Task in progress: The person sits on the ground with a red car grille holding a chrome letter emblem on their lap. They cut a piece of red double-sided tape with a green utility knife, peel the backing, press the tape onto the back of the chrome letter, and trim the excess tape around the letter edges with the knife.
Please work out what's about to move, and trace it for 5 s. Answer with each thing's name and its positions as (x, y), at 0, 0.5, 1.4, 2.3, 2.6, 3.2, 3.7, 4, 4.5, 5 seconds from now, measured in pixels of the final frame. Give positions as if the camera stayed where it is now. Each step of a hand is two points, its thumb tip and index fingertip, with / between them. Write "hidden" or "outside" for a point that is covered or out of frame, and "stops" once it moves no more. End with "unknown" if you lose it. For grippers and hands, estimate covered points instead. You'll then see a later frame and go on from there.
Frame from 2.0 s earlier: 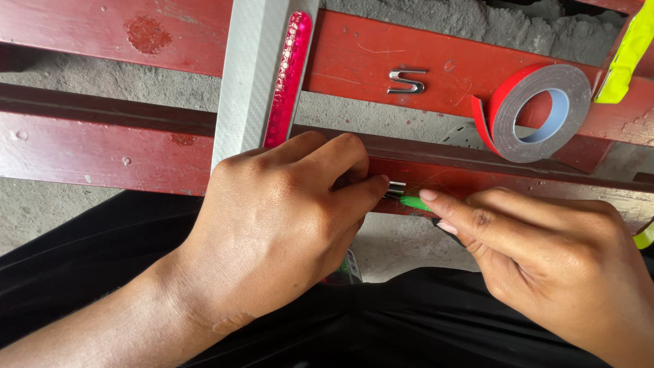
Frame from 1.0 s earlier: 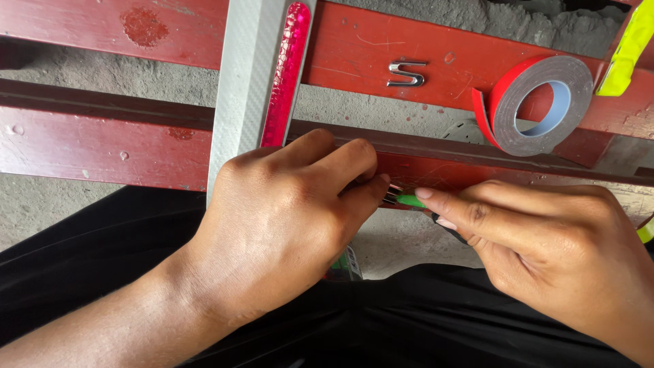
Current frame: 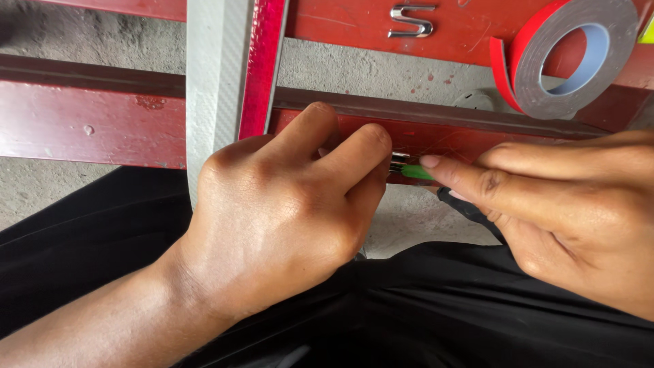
green utility knife: (418, 172) (414, 178) (418, 180) (446, 186) (486, 198) (454, 196) (442, 212) (442, 214) (442, 211) (580, 197)
chrome letter emblem: (398, 163) (396, 161) (397, 163) (397, 163) (398, 160) (394, 150) (391, 151) (392, 150) (390, 150) (451, 199)
left hand: (370, 162)/(359, 169) (363, 161)/(359, 171) (355, 176)/(349, 180) (356, 181)/(349, 186) (353, 174)/(361, 166) (350, 166)/(374, 141) (345, 178)/(365, 149) (346, 175)/(367, 148) (345, 180)/(361, 148) (425, 201)/(420, 191)
right hand: (469, 189)/(426, 155) (472, 206)/(431, 160) (475, 215)/(439, 160) (500, 221)/(463, 177) (508, 223)/(502, 193) (498, 209)/(478, 177) (496, 236)/(458, 202) (494, 237)/(462, 199) (495, 227)/(462, 195) (524, 233)/(500, 214)

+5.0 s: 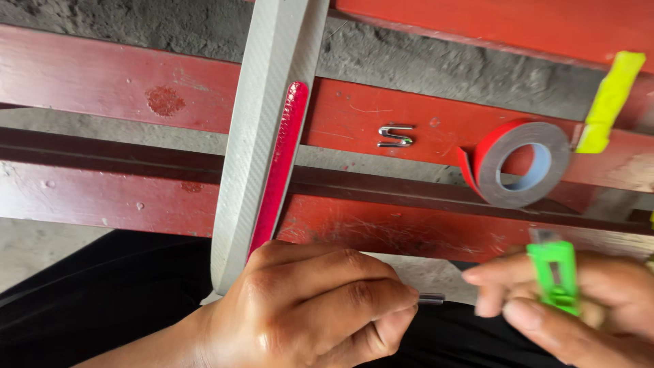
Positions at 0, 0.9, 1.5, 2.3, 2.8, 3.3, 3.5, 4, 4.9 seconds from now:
green utility knife: (557, 280) (624, 338) (594, 337) (562, 280) (581, 293) (603, 291) (606, 290) (579, 267) (513, 262)
chrome letter emblem: (429, 300) (482, 358) (475, 357) (473, 337) (479, 344) (471, 331) (470, 324) (437, 321) (381, 241)
left hand: (409, 297)/(403, 291) outside outside outside/(439, 367) outside (422, 361)/(435, 342) (424, 354)/(438, 334) (406, 327)/(422, 309) (369, 267)/(369, 244)
right hand: (509, 310)/(488, 289) (535, 347)/(508, 332) (517, 359)/(494, 332) (501, 331)/(482, 306) (501, 340)/(491, 310) (517, 340)/(491, 303) (525, 344)/(493, 302) (529, 318)/(486, 286) (502, 273)/(501, 239)

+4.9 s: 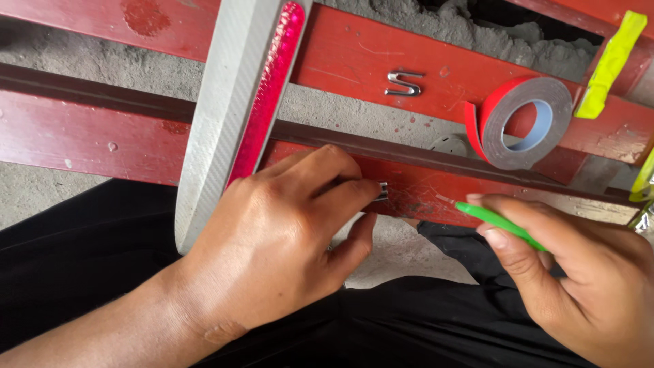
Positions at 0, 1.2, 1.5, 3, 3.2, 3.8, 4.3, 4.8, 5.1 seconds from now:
green utility knife: (501, 222) (396, 222) (394, 226) (394, 235) (396, 241) (403, 247) (403, 245) (413, 237) (402, 235)
left hand: (366, 219)/(368, 193) (339, 207)/(361, 177) (339, 209)/(361, 178) (360, 206)/(354, 188) (358, 207)/(356, 186) (359, 203)/(354, 189) (349, 200)/(358, 182) (356, 215)/(358, 193) (353, 212)/(356, 190)
right hand: (490, 232)/(491, 200) (455, 239)/(415, 205) (462, 235)/(413, 206) (439, 247)/(416, 221) (442, 252)/(418, 229) (448, 269)/(424, 233) (457, 264)/(429, 235) (454, 251)/(430, 235) (441, 249)/(420, 232)

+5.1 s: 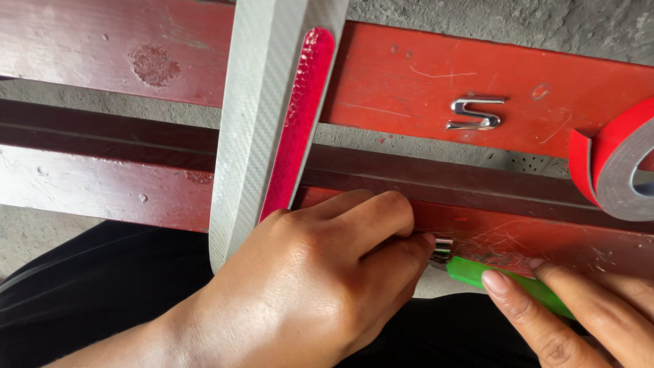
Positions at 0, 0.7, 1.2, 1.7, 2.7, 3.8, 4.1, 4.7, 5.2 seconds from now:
green utility knife: (474, 273) (491, 280) (494, 274) (514, 284) (486, 266) (503, 271) (488, 272) (524, 279) (525, 281)
chrome letter emblem: (440, 250) (442, 250) (441, 250) (447, 255) (456, 264) (449, 254) stops
left hand: (411, 278)/(415, 252) (401, 295)/(409, 252) (399, 294)/(402, 255) (405, 300)/(375, 297) (417, 294)/(384, 310) (407, 288)/(383, 292) (401, 292)/(378, 294) (397, 297)/(379, 288) (401, 295)/(394, 286)
right hand: (529, 296)/(500, 276) (499, 292)/(496, 271) (511, 289)/(491, 273) (536, 297)/(496, 268) (567, 306)/(520, 272) (570, 309)/(530, 274) (575, 312)/(519, 280) (561, 300)/(504, 273) (554, 306)/(505, 271)

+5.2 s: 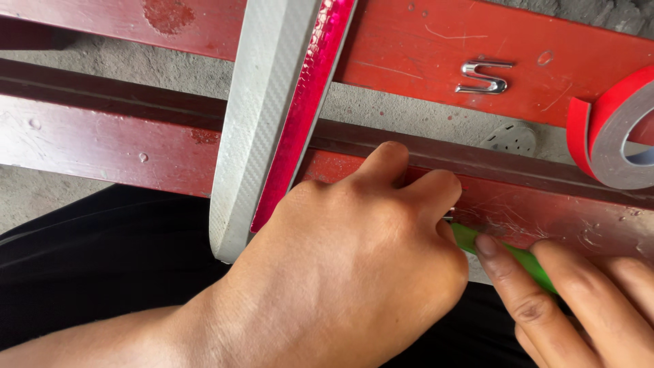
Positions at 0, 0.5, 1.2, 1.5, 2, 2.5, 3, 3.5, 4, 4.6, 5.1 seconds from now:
green utility knife: (513, 256) (526, 256) (495, 236) (524, 243) (478, 237) (466, 239) (475, 241) (461, 240) (456, 238) (461, 245) (485, 251)
left hand: (400, 259)/(393, 251) (398, 254)/(397, 248) (403, 260)/(395, 253) (401, 266)/(387, 250) (395, 256)/(383, 243) (398, 250)/(397, 240) (401, 246)/(402, 234) (402, 246)/(405, 234) (411, 244)/(393, 250) (411, 247)/(398, 246) (396, 253)/(401, 228)
right hand: (539, 279)/(496, 245) (539, 282)/(503, 239) (562, 270)/(523, 238) (535, 265)/(530, 227) (527, 251)/(502, 216) (537, 264)/(490, 216) (535, 267)/(495, 214) (537, 265)/(483, 217) (541, 265)/(481, 209) (561, 290)/(498, 228) (557, 284)/(510, 234)

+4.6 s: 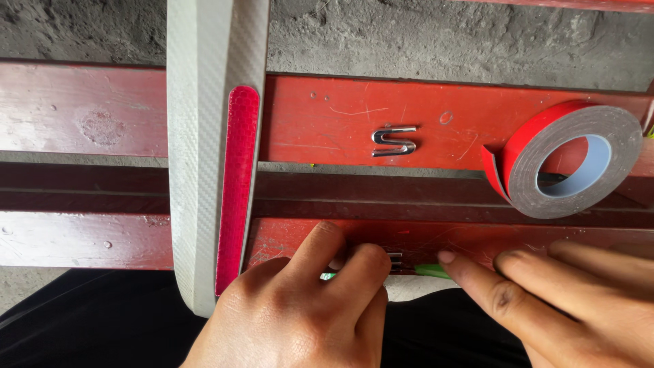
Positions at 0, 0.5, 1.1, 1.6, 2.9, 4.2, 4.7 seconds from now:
green utility knife: (433, 271) (456, 273) (443, 274) (434, 277) (457, 257) (430, 265) (450, 261)
chrome letter emblem: (394, 262) (392, 261) (391, 262) (392, 263) (392, 277) (393, 270) (395, 267)
left hand: (369, 293)/(357, 293) (354, 302)/(355, 277) (350, 299)/(356, 285) (354, 297)/(348, 289) (352, 296)/(349, 292) (365, 285)/(361, 286) (354, 292)/(355, 290)
right hand: (533, 304)/(462, 253) (530, 298)/(474, 258) (497, 293)/(461, 255) (495, 298)/(455, 261) (517, 275)/(474, 243) (505, 270)/(450, 243) (513, 277)/(463, 241)

